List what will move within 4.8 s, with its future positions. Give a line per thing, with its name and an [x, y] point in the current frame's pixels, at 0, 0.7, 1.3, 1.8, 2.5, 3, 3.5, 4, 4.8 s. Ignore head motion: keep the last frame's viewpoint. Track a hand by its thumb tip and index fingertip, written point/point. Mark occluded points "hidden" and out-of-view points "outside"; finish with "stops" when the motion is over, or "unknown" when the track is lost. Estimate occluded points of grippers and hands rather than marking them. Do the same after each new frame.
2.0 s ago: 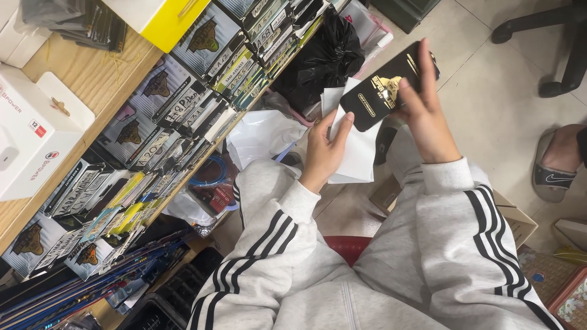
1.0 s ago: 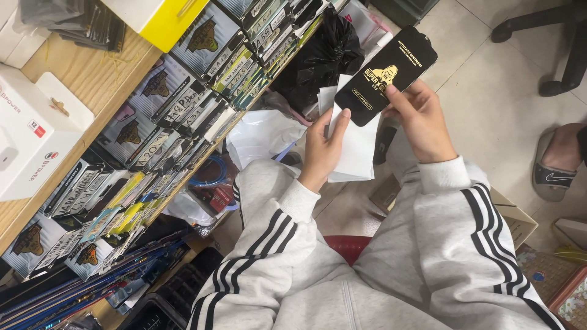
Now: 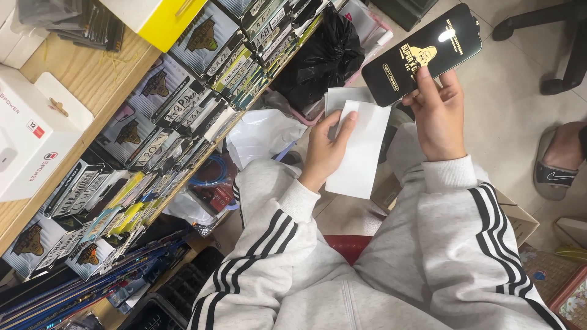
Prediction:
black screen protector with gold logo: [421, 55] [398, 69] [383, 110] [363, 136] [411, 114] [479, 194] [439, 211] hidden hidden
white paper sleeve: [358, 149] [363, 152] [362, 158] [353, 154] [411, 114] [479, 194] [439, 211] [440, 192] hidden
stack of white paper sleeves: [343, 130] [345, 130] [345, 135] [335, 131] [355, 135] [355, 133] [359, 133] [359, 132] [341, 129]
left hand: [354, 117]/[358, 120] [357, 115]/[361, 120] [372, 118]/[360, 119] [349, 118]/[348, 125] [341, 106]/[363, 113] [342, 107]/[362, 116] [349, 108]/[367, 115] [349, 111]/[368, 117] [332, 114]/[343, 98]
right hand: [423, 69]/[420, 64] [403, 73]/[392, 67] [393, 87]/[407, 55] [387, 94]/[381, 84] [463, 93]/[467, 76] [508, 194]/[511, 192] [454, 212]/[457, 209] [449, 197]/[449, 193] [457, 98]/[450, 91]

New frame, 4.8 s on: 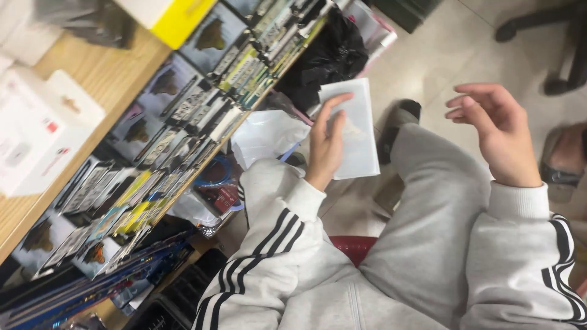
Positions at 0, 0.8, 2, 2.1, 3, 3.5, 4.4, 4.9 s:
black screen protector with gold logo: hidden [366, 125] [385, 95] [395, 85] [402, 78] [381, 75] [377, 74] [366, 62]
white paper sleeve: hidden [366, 125] [372, 126] [376, 126] [372, 139] [361, 135] [359, 133] [352, 130]
stack of white paper sleeves: [349, 129] [348, 127] [355, 139] [356, 140] [358, 140] [350, 134] [347, 132] [342, 130]
left hand: [340, 114]/[351, 98] [358, 105]/[347, 84] [360, 113]/[361, 135] [363, 115]/[369, 129] [366, 117]/[376, 120] [353, 110]/[360, 117] [355, 104]/[358, 110] [346, 101]/[352, 107]
right hand: [465, 98]/[458, 91] [391, 81]/[389, 75] [399, 75]/[388, 74] [410, 67]/[400, 62] [424, 62]/[411, 53] [382, 83]/[374, 58] [378, 91]/[370, 66] [367, 109]/[348, 102]

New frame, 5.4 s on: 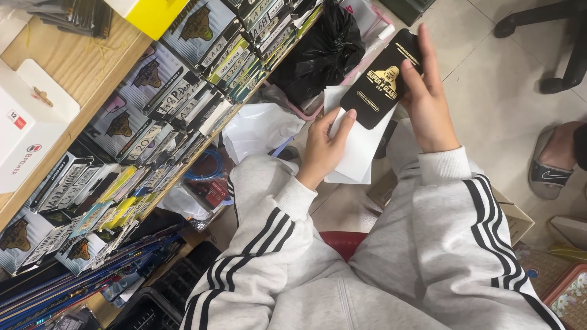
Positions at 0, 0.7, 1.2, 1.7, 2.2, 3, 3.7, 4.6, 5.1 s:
black screen protector with gold logo: [383, 79] [382, 74] [374, 74] [379, 72] [374, 72] [380, 76] [355, 55] [378, 75] [375, 71]
white paper sleeve: [360, 136] [357, 134] [351, 135] [352, 135] [351, 133] [354, 136] [340, 122] [353, 134] [350, 132]
stack of white paper sleeves: [345, 136] [344, 133] [340, 133] [341, 133] [339, 132] [342, 133] [330, 126] [341, 132] [339, 131]
left hand: [353, 113]/[359, 121] [350, 110]/[357, 115] [345, 110]/[349, 118] [352, 106]/[354, 113] [348, 105]/[349, 110] [348, 109]/[356, 113] [331, 98]/[336, 101] [346, 108]/[354, 115] [343, 107]/[351, 106]
right hand: [405, 63]/[422, 26] [384, 78]/[376, 51] [361, 100]/[351, 71] [368, 94]/[354, 71] [377, 84]/[376, 49] [400, 66]/[425, 28] [351, 119]/[331, 113] [384, 77]/[385, 43] [364, 99]/[348, 78]

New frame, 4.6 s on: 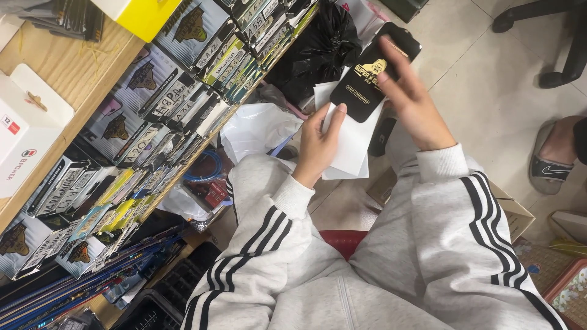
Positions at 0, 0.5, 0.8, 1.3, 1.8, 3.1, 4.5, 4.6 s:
black screen protector with gold logo: [374, 72] [371, 69] [382, 79] [372, 72] [377, 75] [363, 65] [370, 67] [370, 67]
left hand: [343, 107]/[350, 113] [340, 105]/[348, 105] [350, 111]/[358, 113] [343, 108]/[346, 108] [352, 105]/[353, 110] [333, 103]/[340, 102] [336, 105]/[344, 99] [336, 105]/[346, 106]
right hand: [380, 75]/[380, 41] [360, 97]/[344, 76] [403, 59]/[416, 25] [350, 123]/[331, 99] [393, 66]/[401, 28] [364, 96]/[353, 68] [354, 127]/[332, 101] [356, 120]/[334, 100]

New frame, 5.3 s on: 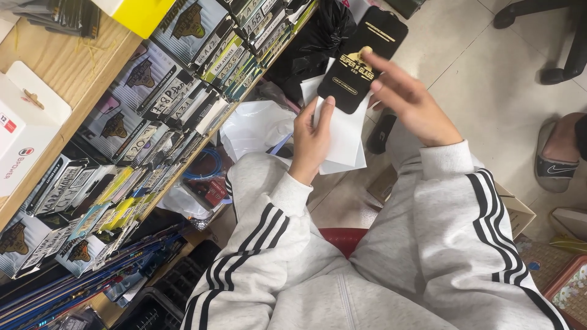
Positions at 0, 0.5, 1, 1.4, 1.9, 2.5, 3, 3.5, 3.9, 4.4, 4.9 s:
black screen protector with gold logo: [362, 60] [356, 54] [378, 69] [378, 69] [375, 66] [385, 64] [408, 49] [395, 52] [376, 77] [355, 121] [348, 143]
white paper sleeve: [342, 126] [337, 120] [351, 130] [348, 130] [349, 128] [359, 128] [349, 143] [353, 144] [353, 147] [351, 146] [348, 143]
left hand: [336, 92]/[339, 97] [332, 93]/[337, 98] [345, 105]/[354, 107] [340, 104]/[343, 119] [341, 104]/[350, 102] [331, 101]/[348, 105] [339, 101]/[341, 121] [343, 103]/[347, 119] [346, 106]/[346, 124] [344, 104]/[341, 125] [343, 101]/[348, 103]
right hand: [371, 82]/[363, 46] [357, 119]/[335, 111] [398, 60]/[425, 16] [356, 117]/[337, 91] [411, 49]/[436, 19] [391, 71]/[383, 58] [414, 54]/[413, 39] [399, 60]/[393, 52] [381, 78]/[387, 47] [378, 82]/[372, 72] [358, 112]/[349, 96]

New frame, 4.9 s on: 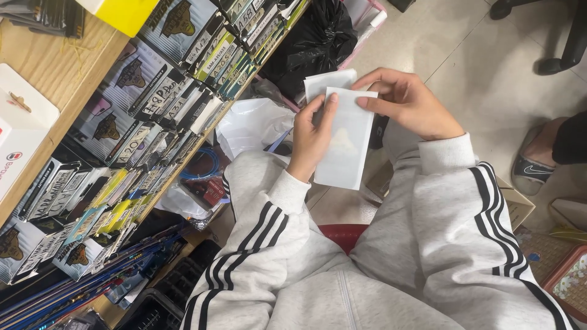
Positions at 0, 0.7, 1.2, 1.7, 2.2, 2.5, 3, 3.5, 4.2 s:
black screen protector with gold logo: [345, 138] [487, 152] [446, 181] hidden hidden hidden hidden hidden hidden
black screen protector with gold logo: hidden hidden hidden hidden hidden hidden [354, 116] [354, 127] [416, 55]
white paper sleeve: [345, 138] [487, 152] [446, 181] [450, 173] hidden hidden hidden hidden hidden
white paper sleeve: hidden hidden hidden hidden hidden [336, 116] [354, 116] [354, 127] [361, 130]
stack of white paper sleeves: [330, 110] [335, 123] [340, 124] [338, 124] [336, 122] [324, 117] [333, 118] [337, 121] [340, 122]
left hand: [338, 96]/[344, 98] [330, 100]/[347, 108] [337, 103]/[352, 111] [333, 106]/[349, 111] [332, 113]/[348, 101] [336, 102]/[337, 92] [357, 100]/[350, 98] [356, 105]/[358, 120] [358, 110]/[363, 120]
right hand: [354, 106]/[344, 90] [512, 161]/[511, 162] [444, 189]/[445, 185] [464, 175]/[467, 174] [392, 55]/[384, 48] [364, 53]/[351, 58] [373, 73]/[372, 66] [375, 80]/[370, 85] [448, 37]/[435, 26]

